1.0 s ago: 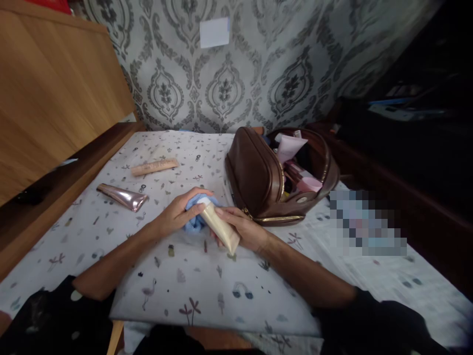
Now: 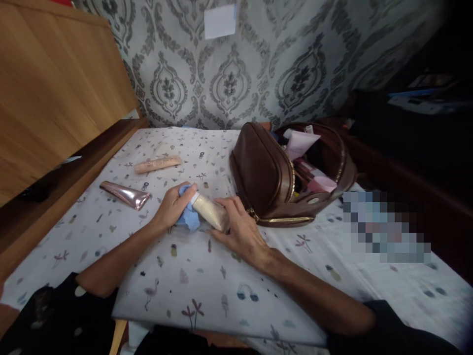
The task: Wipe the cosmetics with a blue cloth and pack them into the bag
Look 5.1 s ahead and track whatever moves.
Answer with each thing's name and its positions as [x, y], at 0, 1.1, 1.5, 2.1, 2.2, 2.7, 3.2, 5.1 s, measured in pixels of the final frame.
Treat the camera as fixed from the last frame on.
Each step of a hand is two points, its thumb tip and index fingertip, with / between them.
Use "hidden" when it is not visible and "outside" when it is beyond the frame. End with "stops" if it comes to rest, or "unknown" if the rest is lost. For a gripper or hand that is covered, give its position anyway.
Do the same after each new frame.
blue cloth: [188, 213] [191, 198] [200, 204] [210, 194] [217, 200] [216, 200] [212, 201] hidden
pale yellow tube with white cap: [209, 211] [208, 210] [217, 202] [218, 208] [226, 209] [230, 216] [230, 209] [387, 250]
left hand: [198, 185]/[187, 200] [196, 183]/[201, 188] [215, 205]/[219, 214] [209, 208]/[217, 184] [213, 217]/[227, 195] [210, 215]/[225, 195] [206, 213]/[223, 198] unknown
right hand: [211, 228]/[212, 202] [217, 210]/[207, 213] [223, 205]/[217, 210] [219, 207]/[212, 199] [229, 197]/[217, 197] [229, 195]/[218, 200] [233, 192]/[227, 195] outside/[368, 237]

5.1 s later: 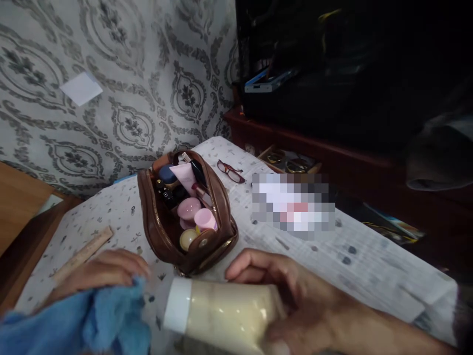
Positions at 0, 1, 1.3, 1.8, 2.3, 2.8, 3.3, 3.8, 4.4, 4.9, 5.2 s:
blue cloth: hidden [123, 248] [120, 250] [123, 248] [127, 246] [125, 256] [111, 271] [133, 262] [100, 263] [43, 303] [74, 279]
pale yellow tube with white cap: [225, 314] [190, 188] [167, 206] [159, 209] hidden hidden hidden hidden hidden hidden hidden
shiny rose-gold tube: [41, 332] [41, 332] [41, 332] [41, 332] [41, 332] [41, 332] [41, 332] [41, 332] [41, 332] [62, 324] [95, 309]
right hand: outside/[231, 281] [189, 198]/[181, 182] [170, 214]/[160, 208] [160, 222]/[149, 209] [167, 215]/[152, 200] [174, 211]/[161, 203] [173, 236]/[208, 253] [151, 303]/[146, 302] [104, 321]/[117, 314] [119, 324]/[126, 321] [117, 321]/[122, 298]

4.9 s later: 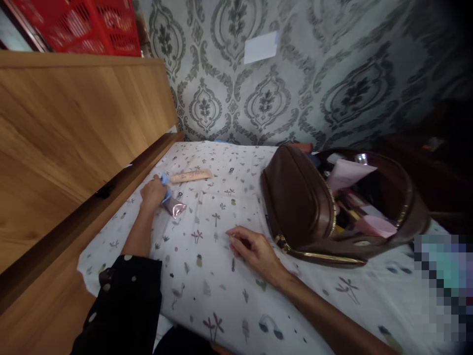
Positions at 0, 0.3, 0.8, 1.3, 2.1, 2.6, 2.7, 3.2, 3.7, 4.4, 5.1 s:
blue cloth: [166, 187] [188, 188] [200, 199] [216, 214] [199, 229] [198, 232] [197, 233] [208, 251] [191, 233] [186, 233] [188, 243]
shiny rose-gold tube: [172, 206] [196, 214] [226, 216] [236, 212] [236, 226] [227, 219] [227, 221] [235, 237] [208, 243] [213, 242] [212, 241]
left hand: [164, 185]/[160, 181] [188, 184]/[187, 180] unknown
right hand: [230, 238]/[226, 240] [232, 236]/[229, 224] [240, 238]/[240, 221] [239, 237]/[243, 214] [238, 242]/[239, 219] [243, 239]/[242, 238] [243, 239]/[239, 240] [237, 246]/[240, 260] [236, 254]/[236, 220] [236, 250]/[235, 234] [235, 254]/[235, 234]

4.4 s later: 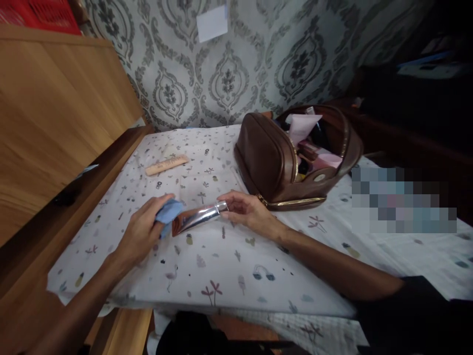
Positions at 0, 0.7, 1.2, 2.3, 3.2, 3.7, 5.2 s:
blue cloth: [169, 213] [174, 224] [211, 222] [190, 217] [184, 215] [212, 219] [220, 210]
shiny rose-gold tube: [198, 216] [197, 216] [219, 209] [207, 212] [201, 209] [176, 208] [186, 195]
left hand: [164, 213]/[174, 198] [169, 225]/[179, 221] [199, 223]/[215, 208] [181, 215]/[191, 200] [173, 216]/[185, 204] [203, 220]/[217, 202] [221, 215]/[226, 194]
right hand: [220, 215]/[218, 203] [220, 219]/[217, 202] [219, 218]/[217, 205] [219, 210]/[217, 206] [219, 210]/[221, 208] [219, 216]/[219, 206] [219, 204]/[235, 214]

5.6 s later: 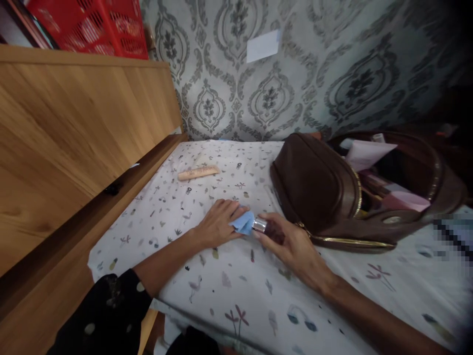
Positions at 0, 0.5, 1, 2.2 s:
blue cloth: [243, 223] [243, 224] [237, 225] [205, 199]
shiny rose-gold tube: [258, 225] [259, 225] [254, 231] [244, 212]
left hand: [251, 234]/[248, 213] [251, 235]/[247, 214] [248, 234]/[244, 223] [218, 205]/[214, 203]
right hand: [253, 230]/[261, 230] [255, 232]/[256, 222] [257, 237]/[251, 226] [277, 217]/[269, 214]

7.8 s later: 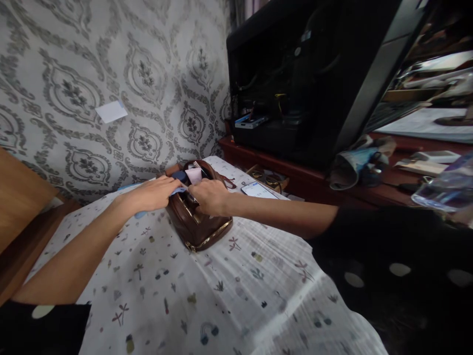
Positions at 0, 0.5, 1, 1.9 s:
left hand: [169, 197]/[180, 193] [171, 196]/[183, 191] [170, 195]/[183, 192] [160, 194]/[181, 178]
right hand: [198, 211]/[193, 196] [194, 210]/[192, 201] [197, 202]/[194, 198] [196, 191]/[196, 195]

